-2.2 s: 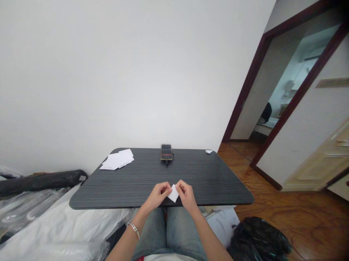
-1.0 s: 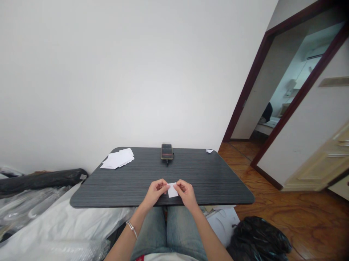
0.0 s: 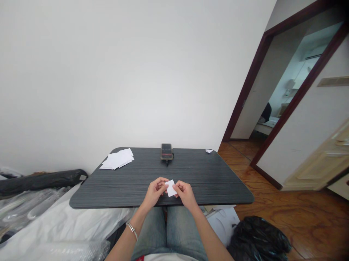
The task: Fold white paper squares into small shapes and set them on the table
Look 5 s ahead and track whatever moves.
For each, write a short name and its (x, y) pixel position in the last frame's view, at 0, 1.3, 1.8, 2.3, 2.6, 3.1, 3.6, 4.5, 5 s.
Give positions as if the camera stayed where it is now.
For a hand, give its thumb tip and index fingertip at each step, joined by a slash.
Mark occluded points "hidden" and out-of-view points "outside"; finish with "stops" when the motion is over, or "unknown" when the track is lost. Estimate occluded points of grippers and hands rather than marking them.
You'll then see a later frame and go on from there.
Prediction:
right hand: (173, 185)/(175, 192) (173, 186)/(173, 191) (175, 182)/(174, 188) (173, 185)/(175, 184) (173, 185)/(174, 183) (174, 185)/(171, 179) (174, 185)/(173, 186) (173, 188)/(172, 189) (174, 190)/(173, 191)

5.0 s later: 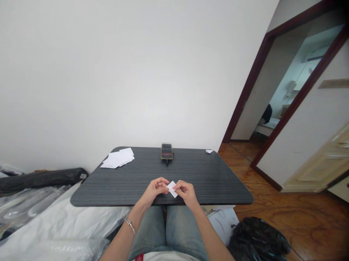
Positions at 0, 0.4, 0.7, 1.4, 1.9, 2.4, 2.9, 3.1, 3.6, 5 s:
left hand: (170, 189)/(170, 184) (171, 186)/(171, 190) (172, 187)/(170, 190) (172, 187)/(170, 188) (170, 183)/(170, 187) (171, 184)/(169, 187) (171, 184)/(169, 188) (170, 183)/(169, 188) (168, 182)/(167, 187) (171, 188)/(172, 182)

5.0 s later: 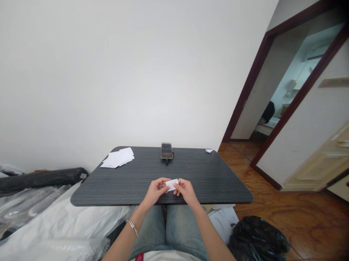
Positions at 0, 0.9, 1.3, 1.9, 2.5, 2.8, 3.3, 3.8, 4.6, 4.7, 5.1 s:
left hand: (171, 187)/(172, 181) (171, 186)/(169, 190) (171, 186)/(168, 191) (172, 188)/(173, 184) (171, 186)/(172, 182) (170, 184)/(171, 181) (169, 185)/(171, 182) (168, 183)/(168, 177) (170, 187)/(169, 178) (169, 186)/(168, 180) (173, 190)/(169, 182)

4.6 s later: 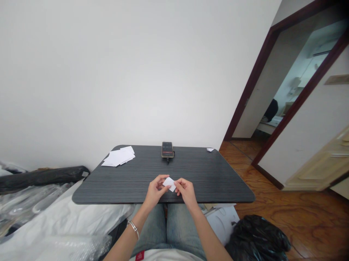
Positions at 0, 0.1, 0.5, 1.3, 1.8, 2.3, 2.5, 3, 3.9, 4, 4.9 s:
small folded white paper: (170, 184) (171, 186) (172, 187) (176, 192) (176, 192) (177, 193) (177, 193) (175, 192) stops
left hand: (171, 186)/(169, 177) (170, 185)/(169, 179) (173, 189)/(170, 181) (175, 188)/(170, 184) (175, 189)/(172, 183) (177, 192)/(177, 186) (178, 192)/(176, 186) (174, 187)/(173, 184) (176, 190)/(173, 186) (177, 190)/(173, 186) (172, 187)/(168, 183)
right hand: (174, 182)/(174, 186) (175, 182)/(175, 187) (178, 182)/(178, 190) (181, 188)/(178, 189) (179, 189)/(179, 191) (180, 187)/(180, 190) (180, 187)/(181, 190) (177, 188)/(178, 189) (178, 186)/(178, 189) (178, 186)/(178, 190) (176, 189)/(177, 190)

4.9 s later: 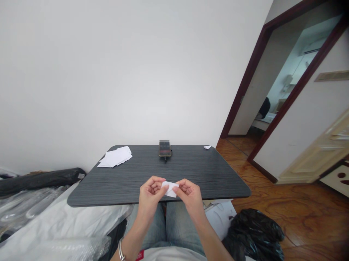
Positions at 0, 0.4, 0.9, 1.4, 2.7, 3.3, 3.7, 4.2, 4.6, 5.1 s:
small folded white paper: (170, 188) (171, 188) (170, 188) (171, 184) (171, 182) (166, 186) (165, 188) (168, 183) (171, 180) (173, 185)
left hand: (169, 186)/(165, 182) (170, 186)/(165, 182) (170, 185)/(166, 182) (169, 184)/(162, 187) (167, 183)/(163, 180) (165, 181)/(166, 187) (162, 181)/(162, 188) (165, 185)/(168, 188) (165, 182)/(164, 180) (168, 184)/(167, 184)
right hand: (173, 187)/(174, 188) (175, 186)/(177, 191) (173, 186)/(175, 193) (174, 183)/(171, 188) (171, 187)/(170, 190) (167, 190)/(168, 197) (165, 190)/(168, 196) (170, 188)/(170, 186) (174, 188)/(170, 186) (174, 189)/(169, 189)

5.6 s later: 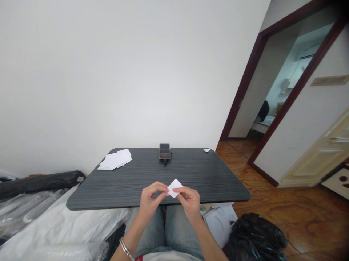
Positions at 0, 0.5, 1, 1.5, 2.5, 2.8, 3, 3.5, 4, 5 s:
left hand: (169, 193)/(170, 194) (169, 193)/(170, 196) (170, 189)/(170, 193) (171, 189)/(169, 189) (174, 192)/(174, 189) (173, 191)/(172, 188) (172, 190)/(173, 190) (166, 185)/(172, 188) (174, 190)/(175, 196) (174, 190)/(172, 198)
right hand: (175, 192)/(172, 192) (177, 190)/(176, 194) (177, 187)/(178, 193) (177, 187)/(178, 194) (178, 188)/(178, 196) (178, 188)/(179, 195) (179, 188)/(178, 194) (179, 189)/(179, 195) (177, 188)/(178, 195) (175, 187)/(177, 197)

